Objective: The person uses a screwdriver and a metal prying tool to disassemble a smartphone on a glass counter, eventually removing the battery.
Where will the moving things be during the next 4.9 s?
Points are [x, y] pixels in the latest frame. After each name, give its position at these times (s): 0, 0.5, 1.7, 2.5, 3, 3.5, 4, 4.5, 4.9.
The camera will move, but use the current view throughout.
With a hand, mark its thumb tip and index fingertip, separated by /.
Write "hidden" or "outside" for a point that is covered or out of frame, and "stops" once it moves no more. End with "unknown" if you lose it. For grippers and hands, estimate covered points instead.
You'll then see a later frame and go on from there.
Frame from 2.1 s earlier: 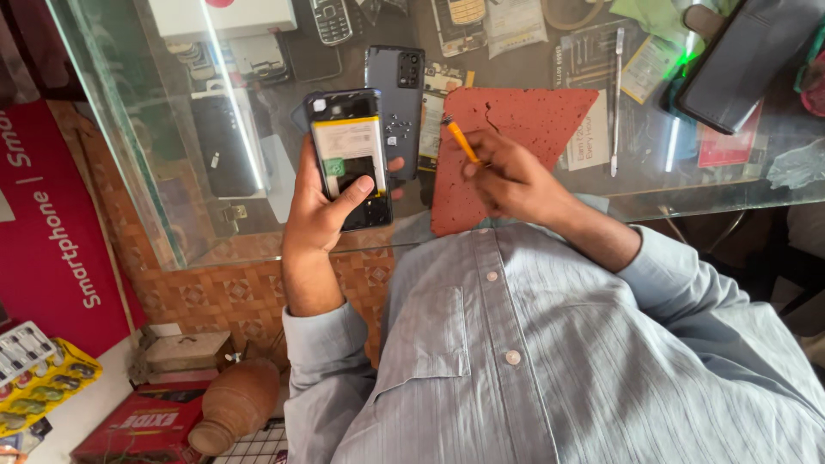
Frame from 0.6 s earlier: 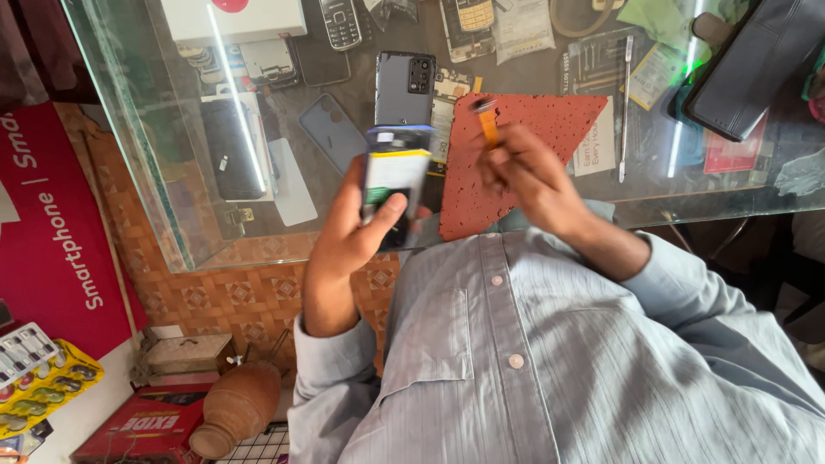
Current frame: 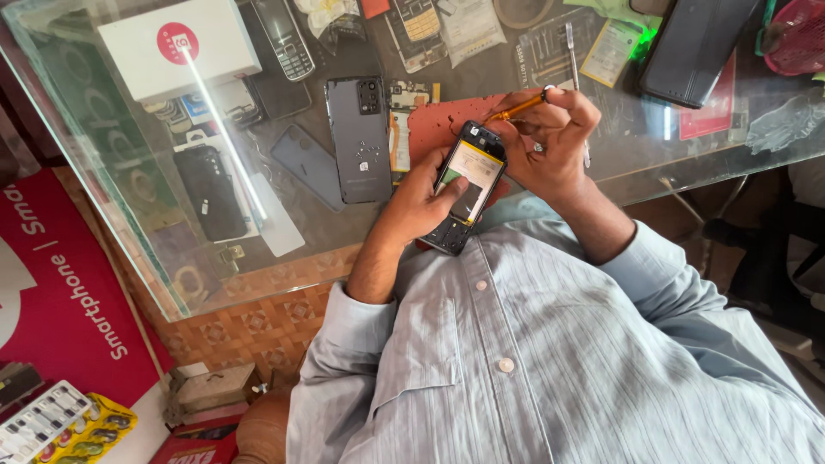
opened blue smartphone with exposed battery: [464, 188] [461, 192] [461, 188] [464, 191] [462, 190] [457, 177] stops
orange screwdriver: [520, 107] [493, 104] [493, 89] [504, 88] [523, 88] [542, 112] [525, 128] [539, 119] [536, 118]
left hand: [464, 181]/[461, 157] [466, 179]/[465, 161] [464, 180]/[463, 157] [464, 180]/[464, 164] [464, 181]/[461, 159] [454, 170]/[452, 151] [455, 170]/[451, 151] [455, 169]/[451, 151] [456, 167]/[448, 145]
right hand: [500, 124]/[549, 98] [475, 119]/[511, 93] [478, 114]/[505, 72] [483, 116]/[510, 69] [502, 111]/[542, 66] [520, 131]/[575, 93] [501, 140]/[533, 109] [526, 129]/[555, 94] [518, 129]/[530, 100]

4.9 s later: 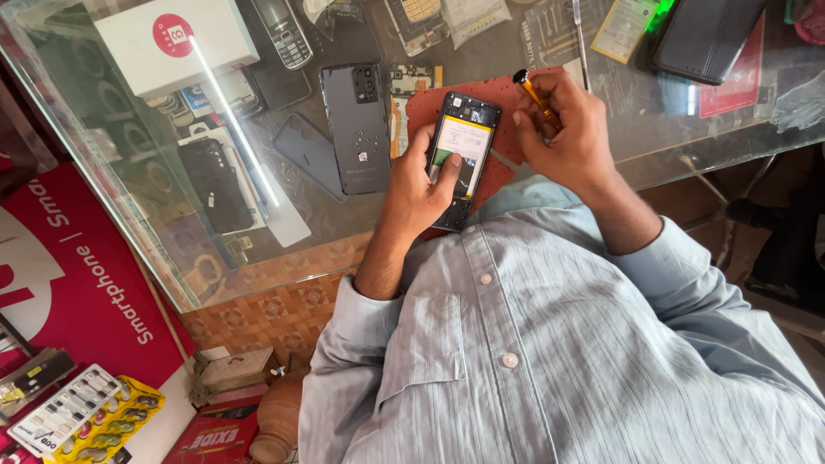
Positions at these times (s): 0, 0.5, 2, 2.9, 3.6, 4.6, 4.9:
opened blue smartphone with exposed battery: [462, 160] [461, 158] [436, 136] [432, 135] stops
orange screwdriver: [539, 102] [505, 95] [634, 37] stops
metal prying tool: [583, 54] [583, 54] [585, 147] [594, 174] [592, 191] [601, 159] [600, 177]
left hand: [458, 155]/[450, 132] [459, 158]/[448, 133] [453, 136]/[409, 107] [451, 129]/[408, 109] [452, 128]/[412, 116] [453, 120]/[409, 110] [452, 120]/[411, 112]
right hand: [523, 113]/[535, 81] [507, 104]/[519, 63] [541, 150]/[560, 139] [520, 165]/[532, 160] [515, 166]/[529, 165] [514, 155]/[524, 152] [516, 157]/[528, 159]

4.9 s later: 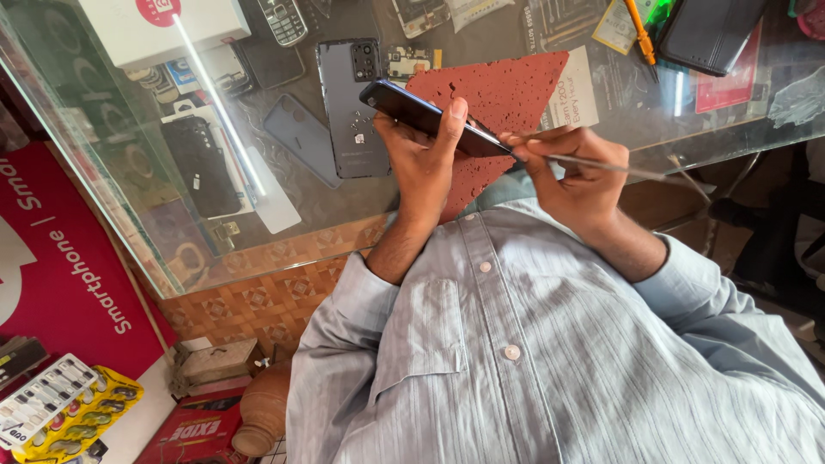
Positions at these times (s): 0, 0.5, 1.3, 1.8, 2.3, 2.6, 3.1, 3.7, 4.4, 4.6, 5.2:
opened blue smartphone with exposed battery: [436, 120] [435, 120] [432, 118] [432, 123] [528, 117] [574, 121] [634, 149] [719, 148] [753, 142] [785, 164] outside
metal prying tool: [611, 169] [613, 168] [595, 193] [579, 106] [590, 29] stops
SIM ejector pin on a string: hidden hidden hidden hidden hidden hidden hidden hidden hidden [800, 115] outside
left hand: [458, 109]/[415, 100] [458, 110]/[415, 100] [459, 110]/[413, 100] [445, 113]/[409, 93] [542, 102]/[543, 66] [592, 105]/[602, 68] [658, 141]/[641, 101] [765, 136]/[732, 102] [797, 139]/[751, 109] [820, 175]/[791, 131] outside
right hand: [522, 149]/[535, 151] [525, 152]/[539, 153] [512, 149]/[524, 151] [558, 116]/[569, 95] [648, 122]/[656, 140] outside [797, 45]/[818, 18] outside [813, 62]/outside [791, 107]/[780, 118] outside

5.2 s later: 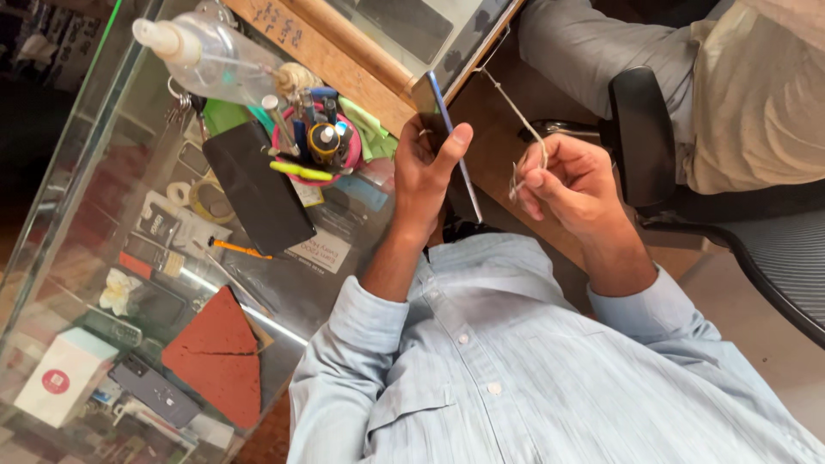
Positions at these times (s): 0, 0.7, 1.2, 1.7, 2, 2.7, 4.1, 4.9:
opened blue smartphone with exposed battery: [449, 146] [428, 199] [419, 208] [413, 213] [410, 216] [419, 220] [198, 386] [130, 451]
SIM ejector pin on a string: [516, 184] [476, 249] [469, 247] [465, 250] [463, 252] [474, 255] hidden hidden
left hand: [464, 129]/[448, 115] [448, 190]/[419, 171] [446, 200]/[411, 182] [440, 204]/[406, 188] [437, 208]/[401, 192] [452, 212]/[396, 193] [215, 372]/[170, 379] [134, 434]/[105, 454]
right hand: [535, 175]/[533, 175] [485, 242]/[489, 234] [479, 241]/[482, 236] [477, 245]/[480, 239] [474, 248]/[476, 244] [481, 248]/[481, 249] [286, 377]/[281, 370] [234, 401]/[234, 396]

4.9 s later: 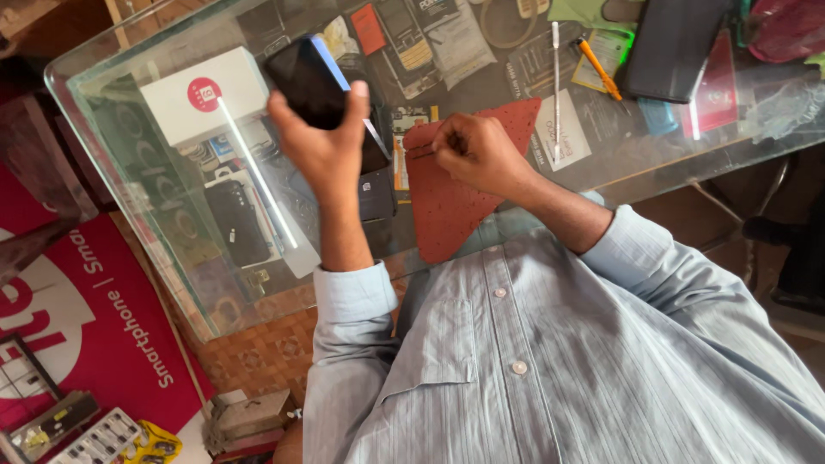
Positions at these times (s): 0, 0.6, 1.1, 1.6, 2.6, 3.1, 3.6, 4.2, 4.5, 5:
opened blue smartphone with exposed battery: [326, 103] [407, 134] [471, 133] [477, 121] [465, 123] [456, 123] stops
metal prying tool: [557, 92] [557, 92] [586, 77] [637, 143] [618, 188] [589, 192] [580, 191] [566, 179] [575, 165] [562, 176]
small black SIM tray: [455, 143] [416, 163] [385, 180] stops
left hand: [358, 89]/[294, 81] [421, 118]/[393, 102] [475, 117]/[445, 85] [477, 107]/[406, 70] [472, 106]/[401, 88] [463, 104]/[395, 91] [463, 106]/[400, 91] [462, 106]/[405, 91] [465, 106]/[406, 92] [469, 107]/[407, 92]
right hand: [441, 154]/[442, 150] [515, 150]/[516, 139] [575, 135]/[599, 132] [571, 150]/[575, 143] [546, 156]/[558, 158] [534, 149]/[547, 157] [518, 143]/[532, 149] [514, 137]/[528, 142] [516, 140]/[532, 142] [507, 132]/[521, 141]

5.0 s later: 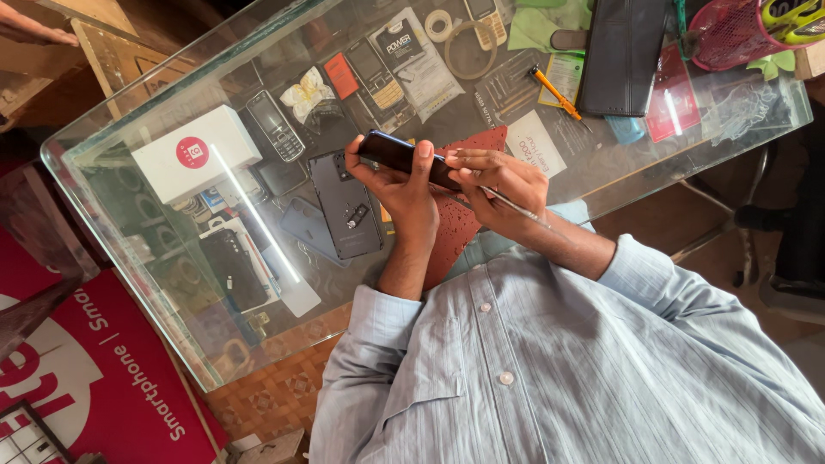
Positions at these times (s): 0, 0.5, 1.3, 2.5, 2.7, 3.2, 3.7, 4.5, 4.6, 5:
opened blue smartphone with exposed battery: [411, 160] [414, 168] [418, 172] [444, 199] [444, 198] [441, 195] [443, 192] [450, 199] [451, 198] [449, 192]
metal prying tool: [511, 204] [529, 178] [497, 241] [609, 203] [603, 234] [565, 193] [578, 203] [618, 211] [618, 222] [586, 279]
left hand: [423, 147]/[365, 138] [431, 157]/[367, 141] [461, 174]/[388, 158] [484, 200]/[426, 192] [483, 199]/[430, 197] [484, 197]/[427, 193] [487, 197]/[429, 189] stops
right hand: [456, 168]/[469, 176] [456, 168]/[466, 163] [451, 176]/[472, 188] [502, 195]/[516, 189] [498, 196]/[513, 199] [489, 188]/[510, 191] [493, 185]/[508, 186] [522, 194]/[533, 194] [523, 194]/[530, 200] [501, 198]/[518, 212]

